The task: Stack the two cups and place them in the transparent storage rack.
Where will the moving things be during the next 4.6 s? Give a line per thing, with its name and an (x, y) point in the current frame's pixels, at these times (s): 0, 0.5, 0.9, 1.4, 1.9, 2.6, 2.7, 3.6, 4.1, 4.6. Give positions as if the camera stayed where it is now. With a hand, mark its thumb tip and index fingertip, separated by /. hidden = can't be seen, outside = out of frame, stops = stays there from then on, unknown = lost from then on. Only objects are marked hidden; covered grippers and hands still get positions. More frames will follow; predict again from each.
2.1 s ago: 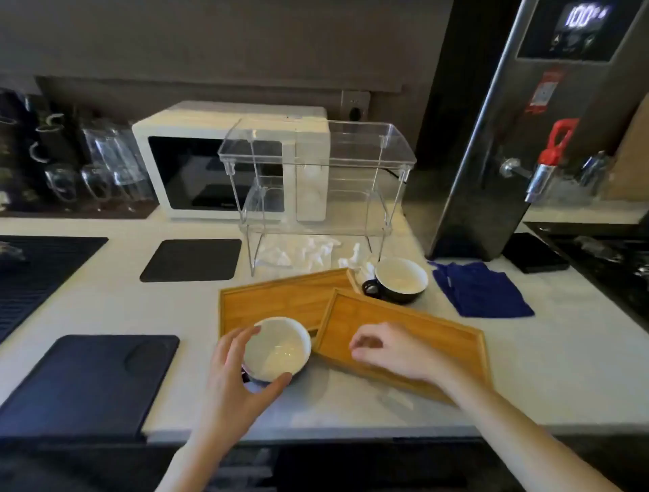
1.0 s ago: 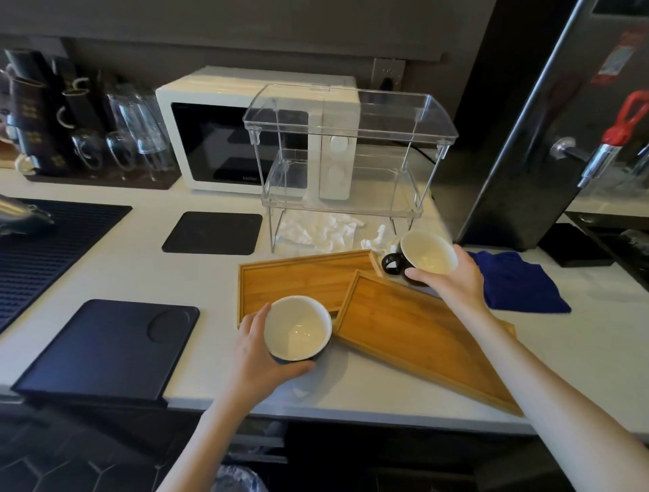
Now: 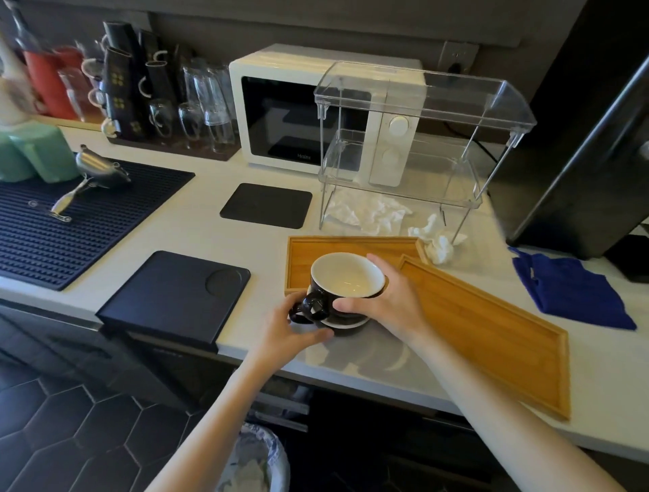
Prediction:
black cup with white interior: (342, 325) (339, 326) (339, 326) (361, 275) (413, 187) (421, 175) (421, 177) (425, 175) (444, 165) (451, 155)
black cup with white interior: (346, 286) (345, 289) (344, 291) (373, 235) (427, 146) (436, 139) (435, 140) (436, 143) (455, 131) (462, 122)
left hand: (334, 334)/(319, 296) (348, 331)/(322, 271) (348, 335)/(321, 279) (366, 286)/(355, 244) (422, 194)/(408, 164) (418, 178)/(414, 154) (418, 177)/(413, 156) (428, 178)/(403, 149) (446, 166)/(424, 142) (450, 156)/(439, 127)
right hand: (336, 305)/(361, 252) (336, 306)/(361, 260) (344, 336)/(363, 274) (373, 284)/(392, 229) (420, 192)/(441, 148) (425, 174)/(447, 136) (425, 173)/(449, 136) (476, 197)/(476, 189) stops

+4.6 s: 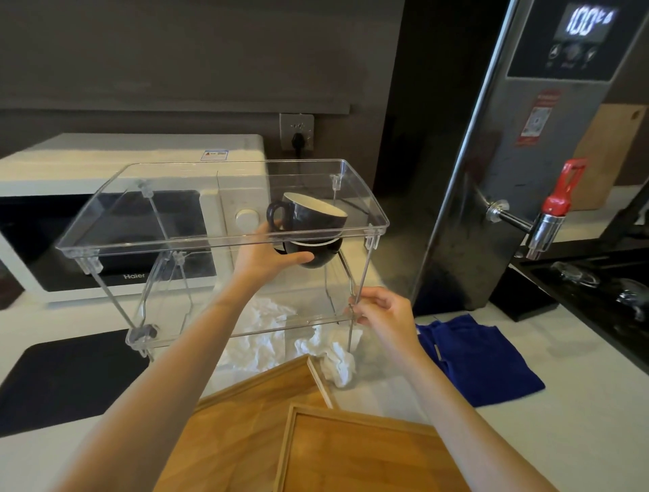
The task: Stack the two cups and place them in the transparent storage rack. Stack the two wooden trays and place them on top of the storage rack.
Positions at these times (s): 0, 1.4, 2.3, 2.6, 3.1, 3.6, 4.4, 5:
rectangular wooden tray: (370, 456) (370, 456) (370, 456) (370, 456) (370, 456) (394, 477) (391, 483) (367, 452)
left hand: (313, 255)/(291, 220) (278, 220)/(283, 222) (270, 209)/(272, 229) (270, 208)/(270, 231) (285, 269)/(284, 266) (296, 462)/(279, 421) outside (231, 485)/outside
right hand: (354, 304)/(349, 290) (321, 224)/(327, 208) (310, 224)/(335, 209) (311, 229)/(337, 210) (368, 270)/(362, 262) (438, 433)/(438, 398) (472, 406)/(466, 396) (381, 404)/(377, 395)

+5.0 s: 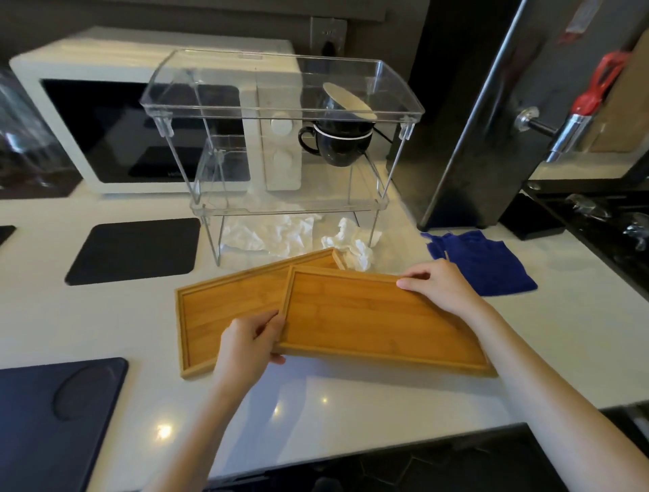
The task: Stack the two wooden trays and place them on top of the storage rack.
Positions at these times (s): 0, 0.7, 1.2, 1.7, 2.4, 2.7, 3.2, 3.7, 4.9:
rectangular wooden tray: (380, 319) (275, 302) (273, 305) (272, 302) (277, 320) (278, 324) (260, 223) (283, 8) (299, 66)
rectangular wooden tray: (243, 309) (243, 309) (243, 309) (243, 309) (242, 367) (239, 380) (218, 288) (243, 95) (273, 109)
left hand: (280, 314)/(294, 322) (162, 312)/(181, 322) (168, 321)/(178, 333) (168, 331)/(178, 322) (158, 342)/(167, 326) (137, 345)/(152, 328) (31, 216)/(96, 228) outside/(98, 19) outside/(198, 63)
right hand: (396, 280)/(393, 276) (290, 256)/(288, 257) (295, 257)/(292, 249) (355, 280)/(355, 272) (372, 321)/(369, 302) (394, 323)/(384, 301) (429, 222)/(424, 200) (458, 37)/(446, 27) (382, 59)/(382, 74)

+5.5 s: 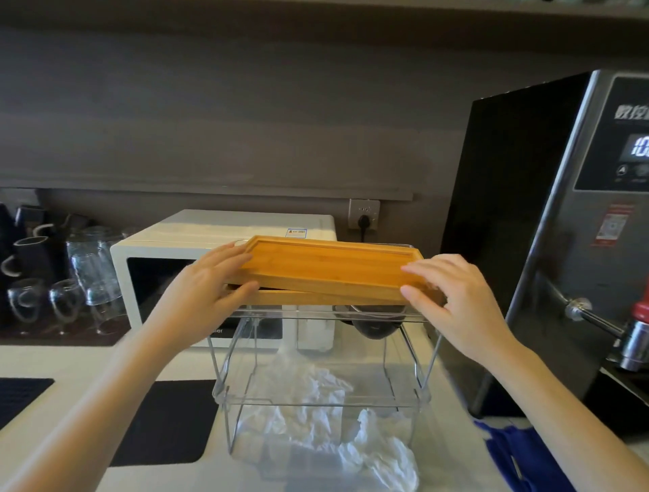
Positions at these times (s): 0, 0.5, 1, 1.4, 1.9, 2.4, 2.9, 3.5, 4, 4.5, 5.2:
rectangular wooden tray: (330, 266) (328, 264) (325, 263) (325, 263) (325, 263) (327, 263) (328, 263) (317, 258) stops
rectangular wooden tray: (309, 298) (326, 298) (325, 299) (327, 298) (327, 297) (329, 297) (326, 297) (313, 290) stops
left hand: (263, 280)/(254, 246) (251, 288)/(248, 263) (250, 290)/(245, 270) (243, 287)/(233, 260) (241, 284)/(227, 256) (244, 278)/(225, 251) (213, 293)/(222, 284) (211, 295)/(218, 285) (213, 298)/(220, 287) (225, 275)/(215, 265) (259, 310)/(254, 308)
right hand: (405, 286)/(400, 268) (406, 296)/(407, 280) (404, 289)/(403, 270) (417, 292)/(419, 262) (424, 293)/(426, 265) (419, 294)/(426, 266) (385, 295)/(420, 264) (367, 286)/(402, 266) (365, 281)/(402, 266) (402, 280)/(408, 266) (386, 322)/(380, 310)

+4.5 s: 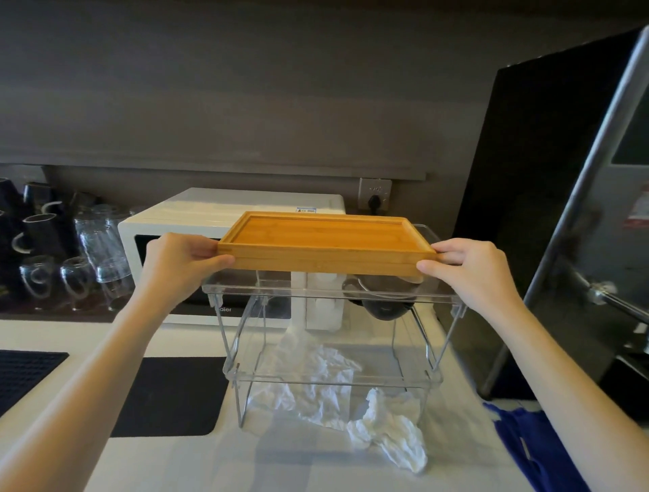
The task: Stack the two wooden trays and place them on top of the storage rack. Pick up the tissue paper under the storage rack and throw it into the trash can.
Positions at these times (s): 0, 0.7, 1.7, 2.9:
tightly crumpled white tissue: (388, 430) (388, 430) (377, 430) outside
left hand: (235, 253)/(224, 242) (271, 288)/(265, 286) (312, 416)/(310, 401) unknown
right hand: (417, 260)/(423, 246) (402, 302)/(396, 290) (385, 457)/(375, 437) outside

